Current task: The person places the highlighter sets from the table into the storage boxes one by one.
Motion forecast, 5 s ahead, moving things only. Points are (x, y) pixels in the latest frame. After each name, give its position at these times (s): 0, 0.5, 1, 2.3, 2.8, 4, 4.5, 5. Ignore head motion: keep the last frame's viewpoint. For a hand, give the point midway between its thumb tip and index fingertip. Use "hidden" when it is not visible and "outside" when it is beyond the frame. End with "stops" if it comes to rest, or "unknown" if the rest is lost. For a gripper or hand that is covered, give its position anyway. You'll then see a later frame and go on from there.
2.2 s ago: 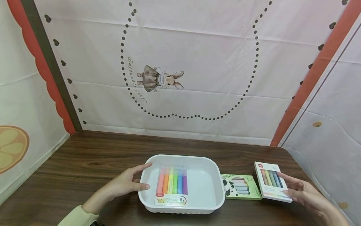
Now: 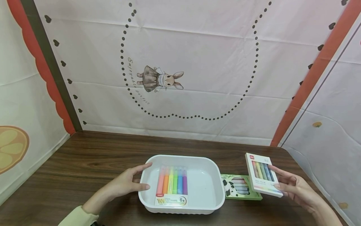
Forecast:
white highlighter box: (263, 175) (261, 174) (259, 173) (249, 170) (245, 169) (234, 169) (230, 170) (226, 170)
right hand: (273, 177) (270, 176) (268, 175) (259, 172) (254, 170) (243, 170) (238, 171) (233, 171)

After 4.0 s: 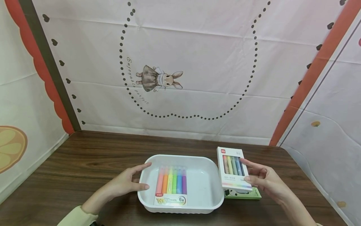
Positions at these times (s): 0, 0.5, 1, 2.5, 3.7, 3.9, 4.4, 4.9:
white highlighter box: (234, 169) (229, 170) (225, 169) (213, 172) (206, 177) (205, 177) (203, 179) (201, 181)
right hand: (242, 169) (237, 170) (232, 170) (219, 171) (211, 174) (209, 175) (206, 176) (203, 177)

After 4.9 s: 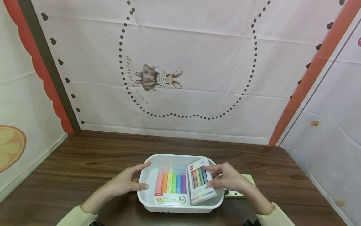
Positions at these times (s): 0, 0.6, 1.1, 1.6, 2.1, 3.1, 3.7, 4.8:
right hand: (202, 177) (200, 178) (200, 180) (204, 178) (209, 173) (221, 172) (230, 172) (246, 172)

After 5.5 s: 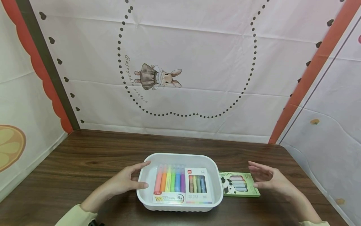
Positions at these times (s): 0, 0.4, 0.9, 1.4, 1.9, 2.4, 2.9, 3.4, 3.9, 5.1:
right hand: (250, 174) (251, 174) (251, 177) (250, 179) (247, 181) (245, 184) (244, 187) (245, 188) (247, 186) (250, 181)

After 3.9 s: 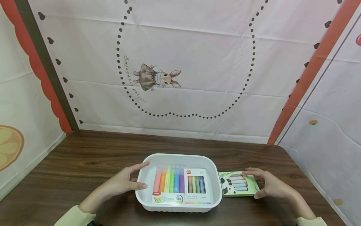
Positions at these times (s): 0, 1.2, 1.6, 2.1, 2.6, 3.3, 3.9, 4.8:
green panda highlighter box: (238, 184) (239, 184) (240, 184) (244, 183) (245, 181) (245, 179) (243, 175) (236, 173)
right hand: (246, 186) (249, 181) (250, 181) (255, 181) (256, 181) (258, 178) (255, 175) (248, 172)

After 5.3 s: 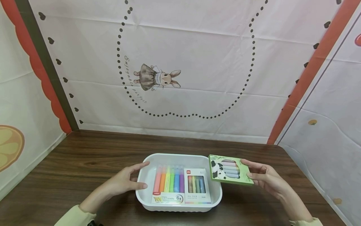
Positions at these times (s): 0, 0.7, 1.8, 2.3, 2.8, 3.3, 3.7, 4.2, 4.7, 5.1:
green panda highlighter box: (230, 169) (222, 168) (209, 166) (204, 167) (199, 169) (195, 170) (192, 170) (189, 172) (186, 175) (185, 176)
right hand: (243, 169) (235, 166) (221, 163) (216, 164) (211, 164) (207, 166) (203, 166) (200, 167) (197, 168) (196, 169)

